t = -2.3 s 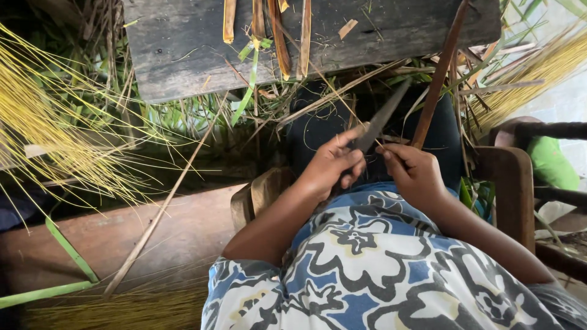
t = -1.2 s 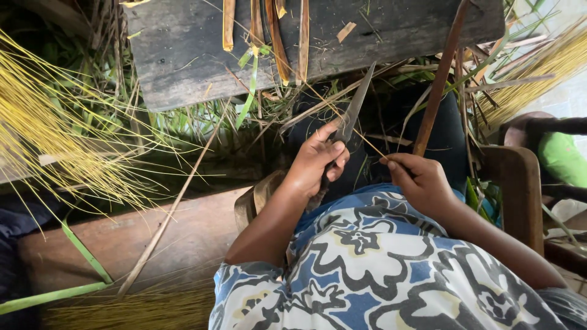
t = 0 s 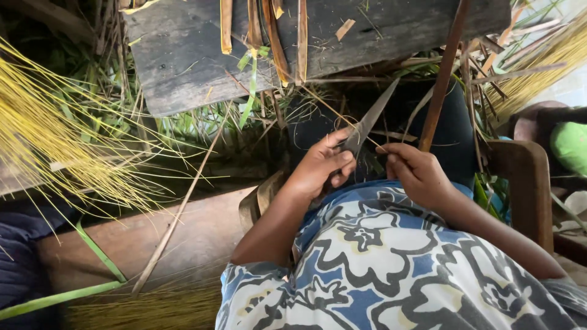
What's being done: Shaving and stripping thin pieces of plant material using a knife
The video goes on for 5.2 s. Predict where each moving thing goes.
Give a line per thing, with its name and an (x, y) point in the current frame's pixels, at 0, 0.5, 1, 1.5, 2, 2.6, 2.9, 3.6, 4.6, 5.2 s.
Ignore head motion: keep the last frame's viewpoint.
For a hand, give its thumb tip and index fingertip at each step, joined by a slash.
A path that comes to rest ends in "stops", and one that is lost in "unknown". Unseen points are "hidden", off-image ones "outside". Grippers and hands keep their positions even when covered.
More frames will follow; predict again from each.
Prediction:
knife with a pointed blade: (356, 138) (341, 136) (344, 135) (345, 135) (353, 141) (362, 145) (350, 135) (347, 128) (340, 129) (319, 118)
thin yellow palm leaf rib: (336, 113) (333, 122) (334, 116) (358, 134) (346, 122) (337, 109) (335, 111) (332, 108) (331, 108) (345, 120)
left hand: (351, 155)/(353, 128) (337, 153)/(338, 126) (340, 151)/(342, 123) (341, 151)/(344, 124) (348, 156)/(352, 129) (356, 159)/(360, 132) (346, 151)/(348, 124) (343, 145)/(343, 120) (339, 143)/(342, 117) (318, 130)/(317, 104)
right hand: (391, 157)/(379, 149) (391, 150)/(380, 145) (387, 146)/(378, 140) (416, 142)/(405, 136) (401, 148)/(393, 140) (375, 153)/(375, 144) (380, 156)/(378, 148) (382, 159)/(379, 150) (382, 153)/(375, 150) (403, 167)/(395, 162)

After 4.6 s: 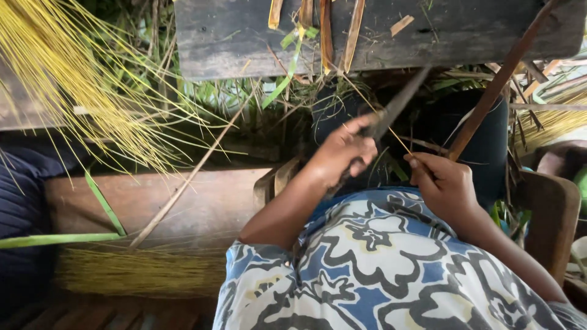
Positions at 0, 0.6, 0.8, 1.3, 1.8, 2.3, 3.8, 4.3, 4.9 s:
knife with a pointed blade: (376, 130) (358, 115) (348, 108) (327, 98) (295, 92) (390, 148) (351, 117) (318, 102) (382, 134)
thin yellow palm leaf rib: (371, 106) (382, 122) (388, 128) (391, 129) (453, 123) (380, 84) (389, 131) (384, 130) (413, 81)
left hand: (374, 144)/(381, 118) (356, 126)/(358, 99) (348, 122)/(350, 94) (328, 109)/(324, 83) (304, 95)/(296, 80) (380, 159)/(395, 123) (346, 126)/(352, 94) (319, 111)/(318, 79) (373, 152)/(379, 115)
right hand: (415, 163)/(407, 159) (432, 181)/(424, 175) (447, 190)/(441, 188) (465, 193)/(455, 188) (482, 182)/(471, 178) (418, 146)/(410, 141) (433, 183)/(428, 176) (453, 198)/(442, 197) (444, 163)/(438, 156)

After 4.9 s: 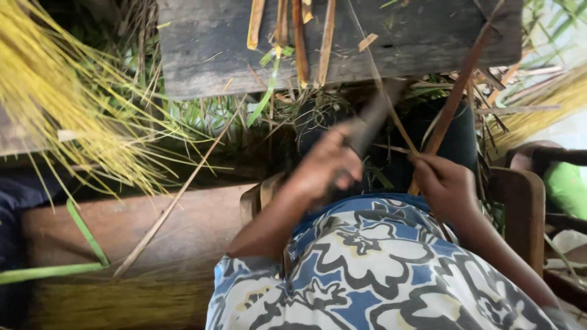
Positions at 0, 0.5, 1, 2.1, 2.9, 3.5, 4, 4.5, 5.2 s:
knife with a pointed blade: (360, 139) (365, 147) (339, 131) (294, 107) (258, 110) (378, 164) (369, 163) (343, 144) (297, 110)
thin yellow palm leaf rib: (383, 92) (328, 93) (356, 125) (383, 125) (423, 58) (331, 82) (331, 92) (345, 119) (384, 147)
left hand: (353, 157)/(355, 123) (359, 159)/(367, 127) (335, 141)/(338, 110) (294, 117)/(289, 90) (259, 109)/(247, 91) (369, 177)/(382, 138) (359, 173)/(376, 144) (336, 155)/(345, 123) (298, 123)/(295, 99)
right hand: (419, 164)/(413, 159) (387, 154)/(383, 151) (402, 168)/(397, 161) (447, 167)/(439, 164) (495, 146)/(488, 136) (394, 153)/(396, 160) (399, 170)/(396, 173) (415, 188)/(409, 190) (454, 198)/(445, 204)

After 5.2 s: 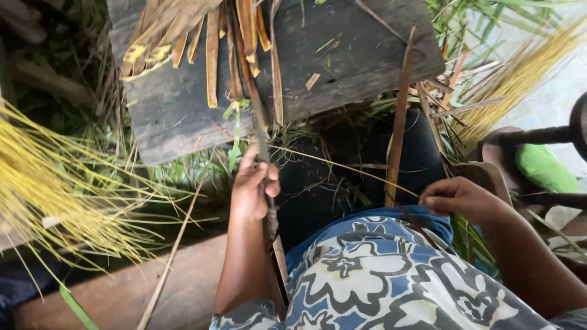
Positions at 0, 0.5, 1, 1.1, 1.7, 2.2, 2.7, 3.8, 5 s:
knife with a pointed blade: (263, 154) (244, 163) (312, 154) (330, 155) (367, 172) (332, 154) (298, 139) (352, 170) (328, 154)
thin yellow palm leaf rib: (353, 170) (391, 123) (438, 65) (449, 48) (395, 173) (373, 162) (375, 152) (342, 146) (362, 163)
left hand: (265, 166)/(260, 145) (244, 160)/(233, 150) (313, 162)/(309, 134) (329, 167)/(330, 136) (361, 185)/(368, 150) (329, 162)/(333, 136) (300, 143)/(297, 122) (349, 178)/(353, 152) (326, 162)/(327, 136)
right hand: (426, 203)/(422, 210) (504, 152)/(501, 154) (577, 134)/(583, 130) (528, 141)/(533, 136) (378, 172)/(392, 174) (389, 181)/(404, 183) (405, 164)/(400, 164) (361, 160)/(362, 165) (383, 177)/(376, 179)

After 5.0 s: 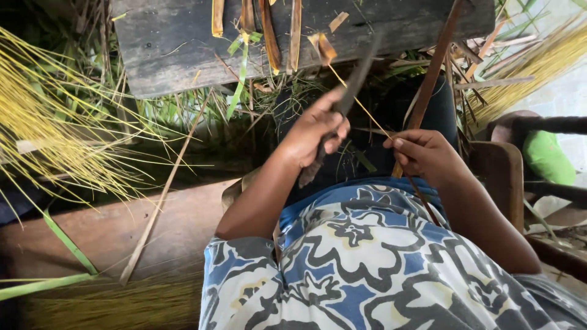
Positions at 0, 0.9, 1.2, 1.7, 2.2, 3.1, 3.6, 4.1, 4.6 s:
knife with a pointed blade: (341, 108) (333, 102) (344, 111) (353, 114) (346, 111) (365, 129) (341, 111) (354, 115) (361, 128)
thin yellow palm leaf rib: (376, 124) (376, 124) (376, 124) (375, 122) (377, 128) (376, 125) (369, 128) (382, 109) (374, 116)
left hand: (338, 117)/(344, 88) (331, 114)/(335, 82) (343, 121)/(348, 89) (347, 125)/(354, 98) (343, 123)/(347, 97) (359, 142)/(370, 112) (338, 120)/(338, 89) (350, 135)/(360, 125) (357, 138)/(368, 106)
right hand: (396, 142)/(388, 143) (397, 144)/(389, 143) (393, 141)/(385, 138) (380, 128)/(369, 124) (384, 138)/(375, 133) (378, 131)/(375, 126) (378, 141)/(372, 134) (390, 128)/(386, 121) (386, 132)/(381, 126)

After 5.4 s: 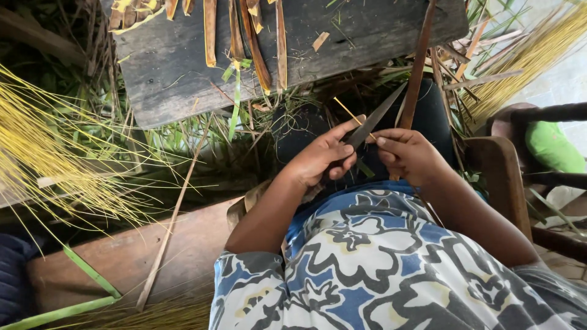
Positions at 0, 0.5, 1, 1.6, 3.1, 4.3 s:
knife with a pointed blade: (354, 140) (342, 133) (306, 113) (338, 127) (326, 128) (339, 146)
thin yellow palm leaf rib: (364, 127) (364, 132) (365, 132) (366, 136) (366, 143) (421, 98)
left hand: (352, 150)/(359, 117) (342, 138)/(345, 112) (307, 114)/(303, 91) (337, 137)/(340, 107) (329, 127)/(327, 105) (355, 154)/(345, 137)
right hand: (380, 141)/(373, 138) (375, 143)/(367, 137) (381, 147)/(373, 143) (383, 151)/(378, 154) (380, 155)/(376, 150) (475, 67)/(466, 61)

